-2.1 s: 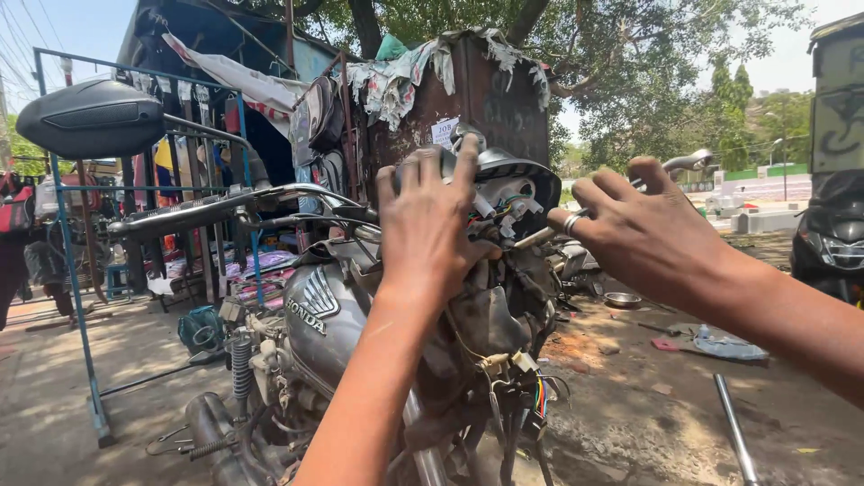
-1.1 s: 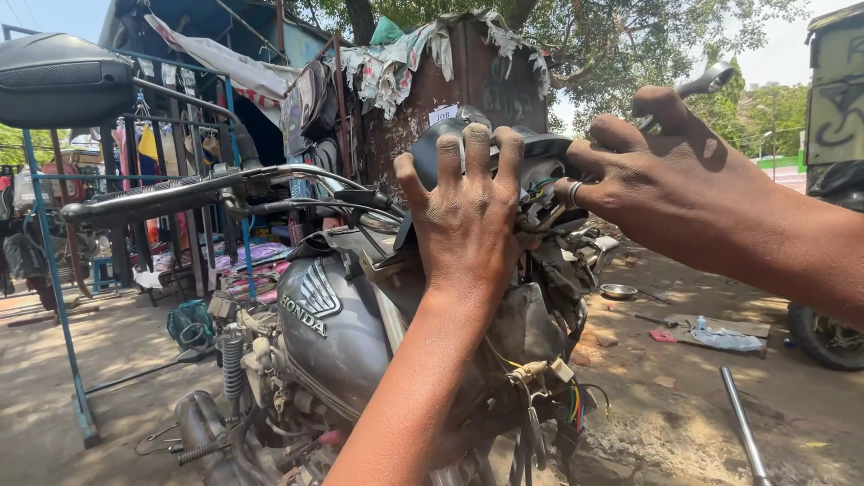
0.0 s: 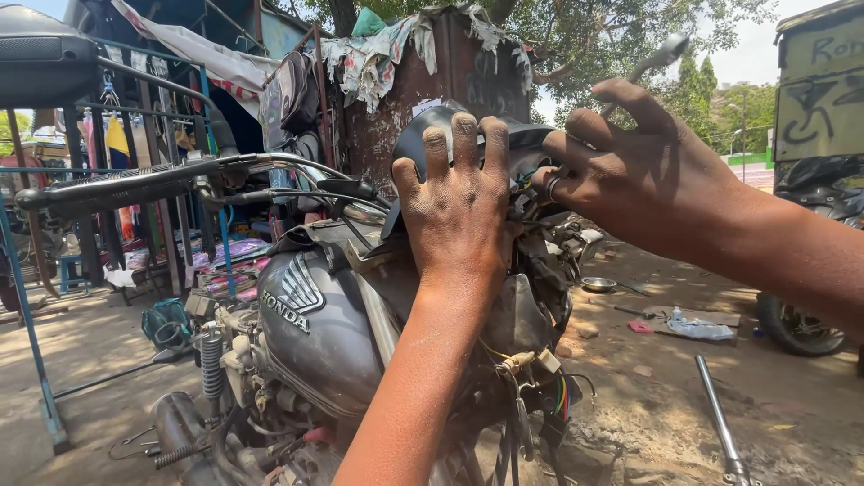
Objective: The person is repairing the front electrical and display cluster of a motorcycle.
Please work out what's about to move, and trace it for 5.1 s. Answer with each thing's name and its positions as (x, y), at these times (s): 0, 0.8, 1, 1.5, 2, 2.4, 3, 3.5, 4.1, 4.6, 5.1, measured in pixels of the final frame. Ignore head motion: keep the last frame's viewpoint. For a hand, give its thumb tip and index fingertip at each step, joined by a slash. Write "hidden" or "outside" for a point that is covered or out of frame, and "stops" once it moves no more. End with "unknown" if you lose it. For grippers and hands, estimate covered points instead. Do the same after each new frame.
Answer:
metal ring spanner: (605, 111) (637, 136) (622, 128) (639, 190) (645, 124) (629, 125) (623, 176) (630, 205) (577, 254) (580, 258) (558, 258)
black motorcycle instrument cluster: (475, 165) (481, 168) (475, 166) (496, 173) (495, 162) (492, 165) (493, 166) (499, 172) (508, 171) (515, 166) (554, 168)
left hand: (485, 197)/(483, 124) (489, 208)/(484, 118) (489, 217)/(487, 122) (488, 196)/(486, 120) (504, 226)/(489, 121) (490, 210)/(490, 124) (483, 206)/(489, 126) (488, 197)/(491, 123) (488, 200)/(497, 120) (491, 195)/(501, 118) (485, 239)/(540, 183)
right hand: (592, 178)/(564, 182) (610, 189)/(556, 182) (597, 186)/(550, 185) (580, 232)/(571, 207) (607, 185)/(562, 180) (594, 202)/(573, 194) (604, 231)/(572, 220) (596, 249)/(571, 222) (533, 255)/(564, 253) (532, 258)/(561, 260) (560, 264)/(560, 267)

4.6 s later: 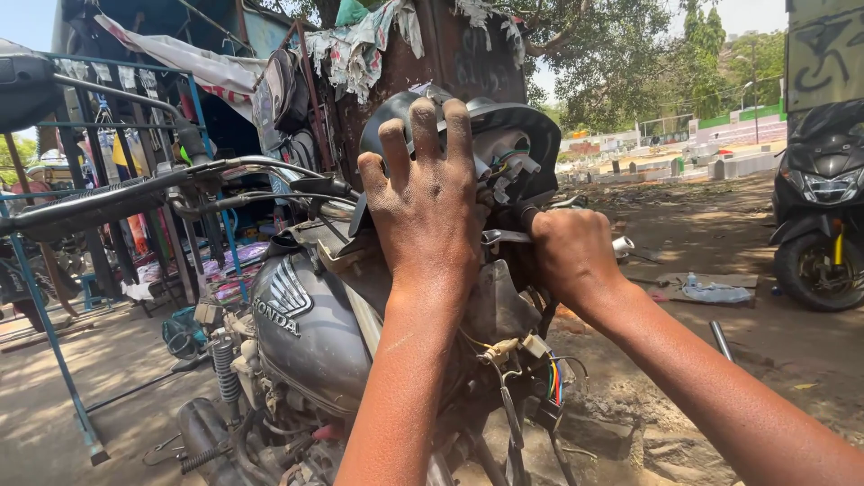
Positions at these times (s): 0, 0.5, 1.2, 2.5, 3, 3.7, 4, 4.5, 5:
metal ring spanner: (553, 240) (532, 243) (541, 246) (548, 238) (542, 247) (543, 248) (557, 237) (676, 217) (614, 146)
black motorcycle instrument cluster: (463, 155) (481, 157) (486, 167) (495, 162) (488, 172) (480, 171) (481, 168) (537, 152) (534, 159)
left hand: (448, 187)/(443, 109) (435, 233)/(479, 172) (457, 254)/(466, 247) (460, 249)/(468, 240) (453, 231)/(496, 182) (448, 227)/(485, 183) (453, 223)/(486, 181) (534, 194)/(499, 117) (538, 183)/(482, 98)
right hand: (506, 245)/(535, 244) (535, 248)/(536, 251) (536, 249)/(541, 250) (546, 240)/(547, 240) (543, 255)/(543, 255) (543, 253)/(547, 251) (538, 246)/(547, 246) (658, 213)/(657, 228) (604, 221)/(556, 215)

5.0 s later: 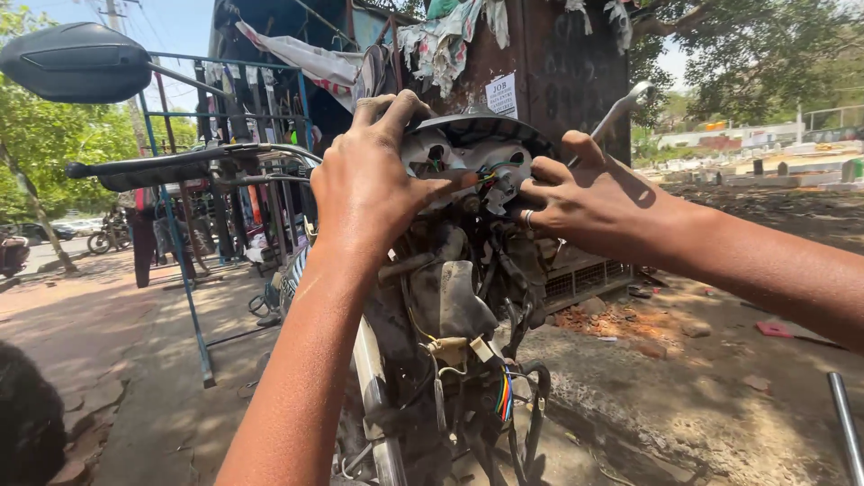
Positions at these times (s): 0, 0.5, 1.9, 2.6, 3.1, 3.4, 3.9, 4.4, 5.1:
metal ring spanner: (583, 151) (552, 162) (588, 147) (580, 215) (571, 153) (550, 151) (591, 157) (594, 179) (592, 161)
black motorcycle instrument cluster: (466, 162) (467, 168) (455, 164) (451, 164) (451, 165) (447, 163) (457, 165) stops
right hand: (567, 231)/(518, 220) (569, 228)/(549, 230) (563, 223)/(552, 213) (550, 227)/(562, 211) (571, 199)/(567, 201) (556, 198)/(544, 199) (541, 218)/(533, 190) (546, 222)/(554, 198) (539, 218)/(541, 188)

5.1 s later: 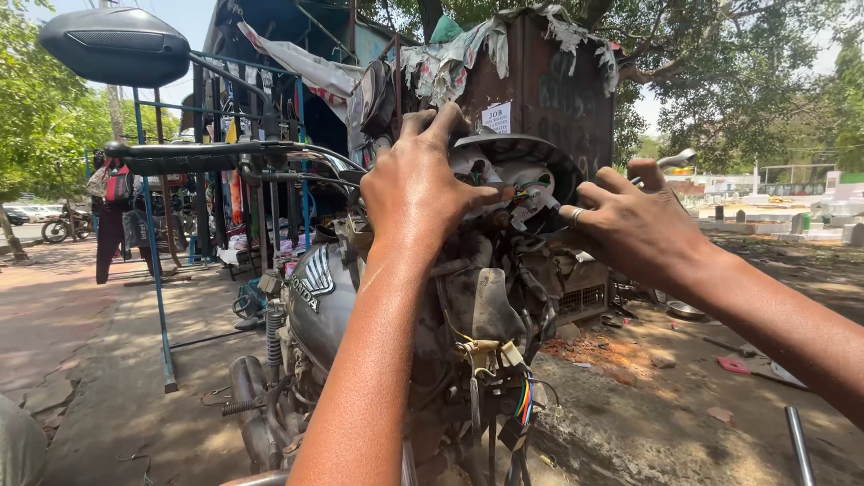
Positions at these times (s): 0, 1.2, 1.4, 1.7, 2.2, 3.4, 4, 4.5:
metal ring spanner: (614, 192) (603, 217) (583, 191) (590, 175) (594, 220) (583, 177) (602, 180) (607, 223)
left hand: (495, 197)/(454, 112) (494, 200)/(452, 109) (498, 198)/(452, 118) (508, 198)/(441, 109) (510, 202)/(455, 115) (507, 212)/(434, 122) (491, 183)/(461, 120) (491, 183)/(461, 124)
right hand: (561, 239)/(564, 212) (563, 237)/(576, 216) (562, 223)/(562, 201) (573, 206)/(563, 200) (574, 243)/(575, 220) (582, 218)/(570, 214) (581, 220)/(565, 203) (579, 237)/(588, 219)

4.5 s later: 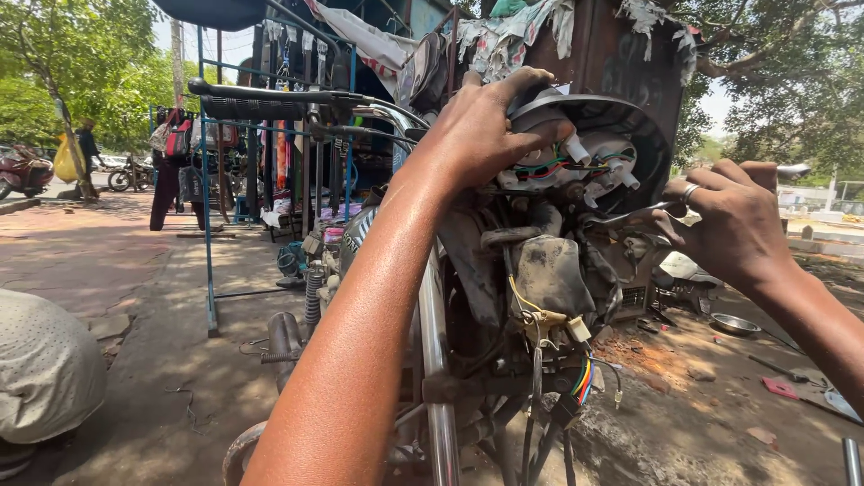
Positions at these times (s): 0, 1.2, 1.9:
metal ring spanner: (689, 203) (642, 140) (657, 142)
black motorcycle instrument cluster: (574, 154) (547, 152) (559, 147)
right hand: (653, 216)/(667, 197) (570, 206)/(602, 171) (577, 201)/(596, 164)

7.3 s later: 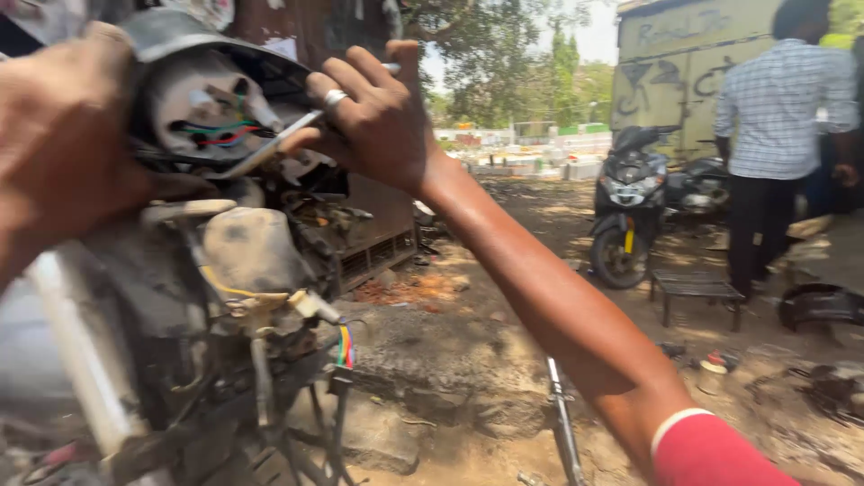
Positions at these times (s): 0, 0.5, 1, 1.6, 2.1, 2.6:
metal ring spanner: (305, 121) (312, 114) (323, 102) (325, 82) (285, 109) (331, 195)
black motorcycle instrument cluster: hidden (210, 104) (236, 125) (245, 128) (228, 143) (257, 123)
right hand: (296, 157)/(326, 93) (299, 136)/(320, 97) (310, 128)/(325, 108) (315, 144)/(338, 102) (290, 123)/(292, 77) (344, 197)/(345, 197)

